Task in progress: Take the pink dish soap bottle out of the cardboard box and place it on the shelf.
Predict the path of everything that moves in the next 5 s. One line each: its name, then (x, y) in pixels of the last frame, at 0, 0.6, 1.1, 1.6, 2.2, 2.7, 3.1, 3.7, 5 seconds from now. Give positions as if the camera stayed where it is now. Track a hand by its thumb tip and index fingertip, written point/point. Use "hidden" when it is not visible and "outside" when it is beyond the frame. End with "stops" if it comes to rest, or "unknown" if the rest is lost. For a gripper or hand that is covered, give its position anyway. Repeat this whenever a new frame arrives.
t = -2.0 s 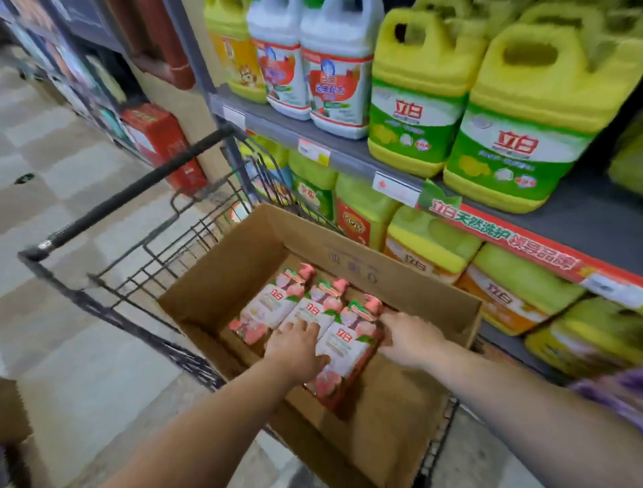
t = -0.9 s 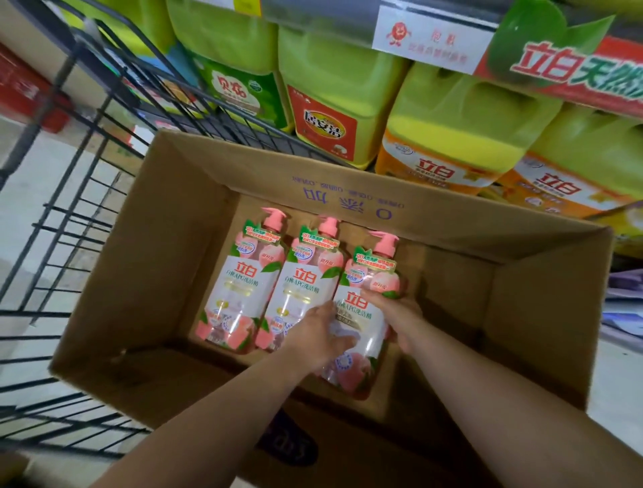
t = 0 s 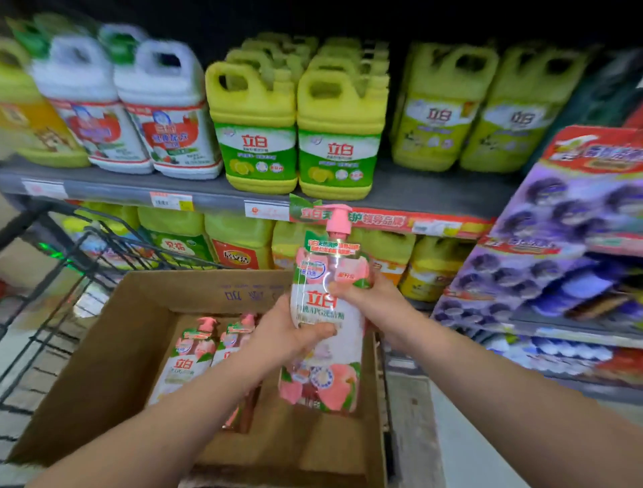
pink peach dish soap pump bottle: (327, 317) outside outside outside outside outside outside outside outside
left hand: (338, 330)/(326, 310) outside outside outside outside outside outside outside outside
right hand: (326, 289)/(334, 277) outside outside outside outside outside outside outside outside

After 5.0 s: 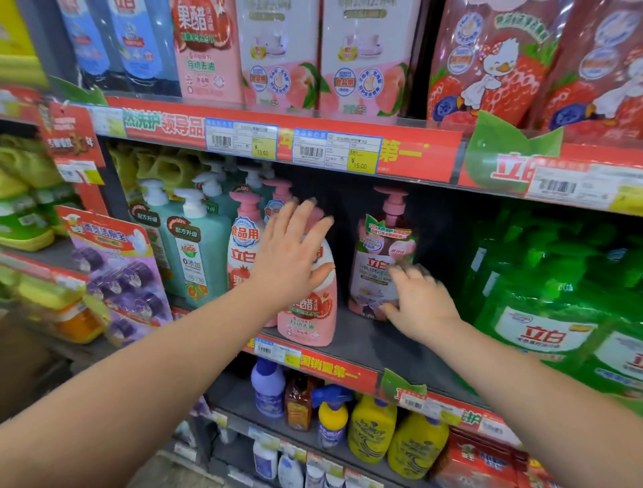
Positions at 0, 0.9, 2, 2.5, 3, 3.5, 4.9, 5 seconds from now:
left hand: (321, 272)/(319, 226) outside outside outside outside outside outside outside
right hand: (380, 300)/(386, 262) outside outside outside outside outside outside outside

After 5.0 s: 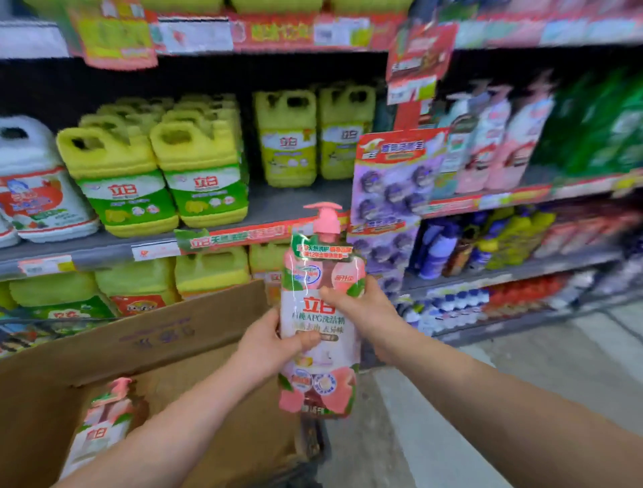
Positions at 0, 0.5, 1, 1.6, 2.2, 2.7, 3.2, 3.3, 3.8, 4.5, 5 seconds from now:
pink peach dish soap pump bottle: (321, 320) outside outside (635, 193) (597, 128) (554, 136) (542, 139) (543, 138) (547, 137) (588, 119) hidden
left hand: (318, 337)/(306, 316) outside/(636, 338) outside (638, 195)/(630, 183) (589, 131)/(568, 114) (539, 118)/(533, 85) (536, 122)/(531, 90) (536, 122)/(530, 91) (544, 112)/(531, 84) (547, 161)/(526, 134) (509, 281)/(473, 249)
right hand: (317, 293)/(335, 279) outside outside (640, 169)/(635, 173) (599, 124)/(592, 115) (556, 137)/(548, 124) (548, 148)/(538, 128) (548, 148)/(539, 129) (551, 147)/(541, 130) (574, 152)/(558, 125) (515, 251)/(481, 218)

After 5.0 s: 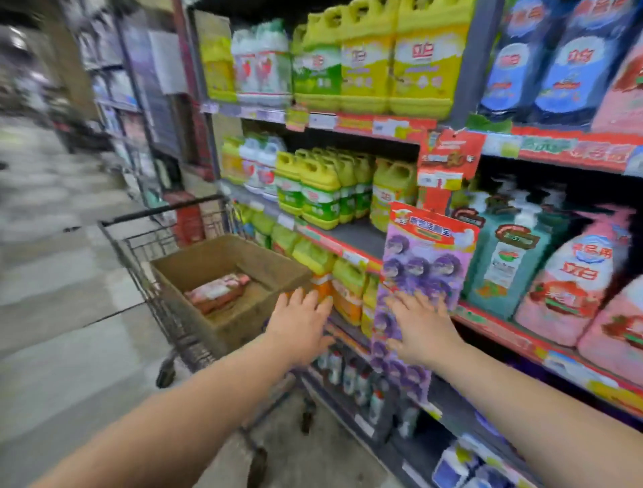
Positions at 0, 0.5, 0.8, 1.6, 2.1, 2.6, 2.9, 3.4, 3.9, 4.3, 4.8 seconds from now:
pink peach dish soap pump bottle: (216, 292) (216, 292) (216, 292) (216, 292) (216, 292) (215, 293) (215, 293) (214, 279) (229, 251) (214, 302) (229, 449)
left hand: (335, 334)/(330, 289) (184, 333)/(178, 292) (148, 301)/(142, 270) (199, 264)/(204, 249) (202, 279)/(209, 272) (209, 291)/(211, 293) (207, 295)/(209, 300) (204, 280)/(210, 285) (218, 254)/(222, 255) (192, 308)/(205, 304) (191, 447)/(220, 444)
right hand: (381, 336)/(383, 291) (236, 329)/(240, 294) (200, 301)/(204, 274) (228, 275)/(237, 263) (224, 279)/(239, 277) (220, 287)/(234, 294) (220, 287)/(226, 292) (220, 273)/(224, 278) (240, 242)/(247, 249) (230, 285)/(252, 301) (253, 427)/(286, 466)

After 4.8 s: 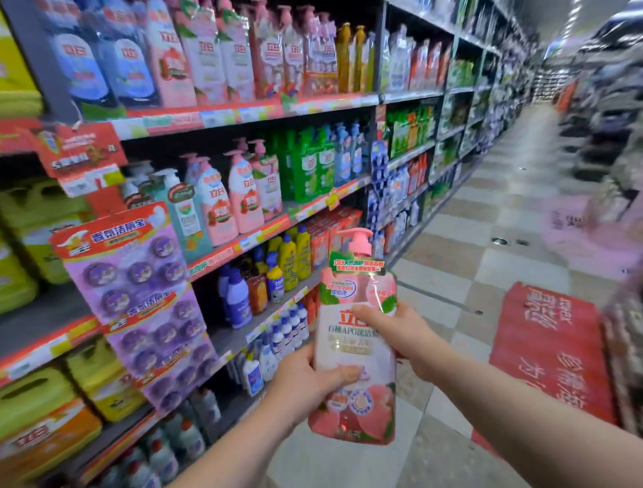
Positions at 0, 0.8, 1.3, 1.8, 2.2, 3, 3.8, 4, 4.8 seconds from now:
pink peach dish soap pump bottle: (355, 344) (362, 219) (357, 189) (320, 169) (306, 165) (295, 171) (293, 173) (292, 173) (289, 176)
left hand: (360, 374)/(351, 358) (365, 229)/(357, 222) (367, 202)/(355, 196) (329, 183)/(310, 170) (280, 159)/(263, 135) (265, 169)/(257, 139) (264, 167)/(255, 139) (264, 167)/(255, 138) (274, 173)/(263, 133)
right hand: (348, 311)/(355, 305) (360, 195)/(371, 188) (355, 172)/(352, 168) (321, 160)/(321, 146) (305, 162)/(304, 148) (298, 173)/(295, 154) (299, 169)/(289, 152) (297, 168)/(288, 152) (294, 168)/(282, 155)

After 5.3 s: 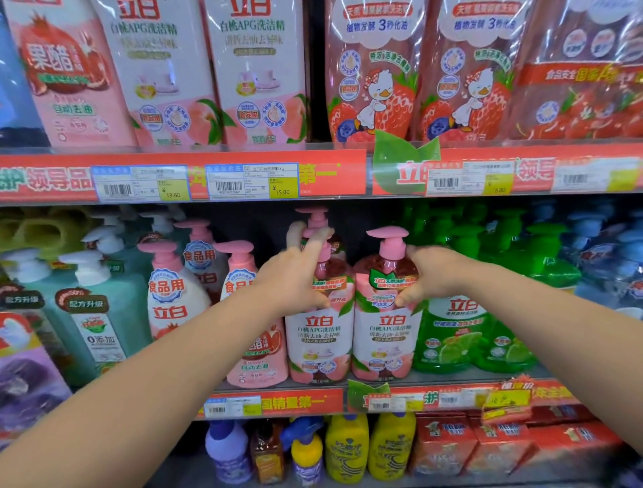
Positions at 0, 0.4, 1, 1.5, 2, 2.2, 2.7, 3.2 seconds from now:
left hand: (327, 303)/(328, 230) (330, 305)/(332, 231) (339, 278)/(310, 208) (333, 285)/(303, 276) (355, 280)/(328, 218) (423, 281)/(414, 247) (466, 302)/(424, 256) (468, 301)/(432, 273)
right hand: (391, 305)/(394, 260) (394, 308)/(398, 272) (376, 283)/(407, 211) (374, 292)/(389, 219) (393, 283)/(406, 225) (479, 260)/(497, 266) (525, 282)/(551, 248) (534, 296)/(531, 258)

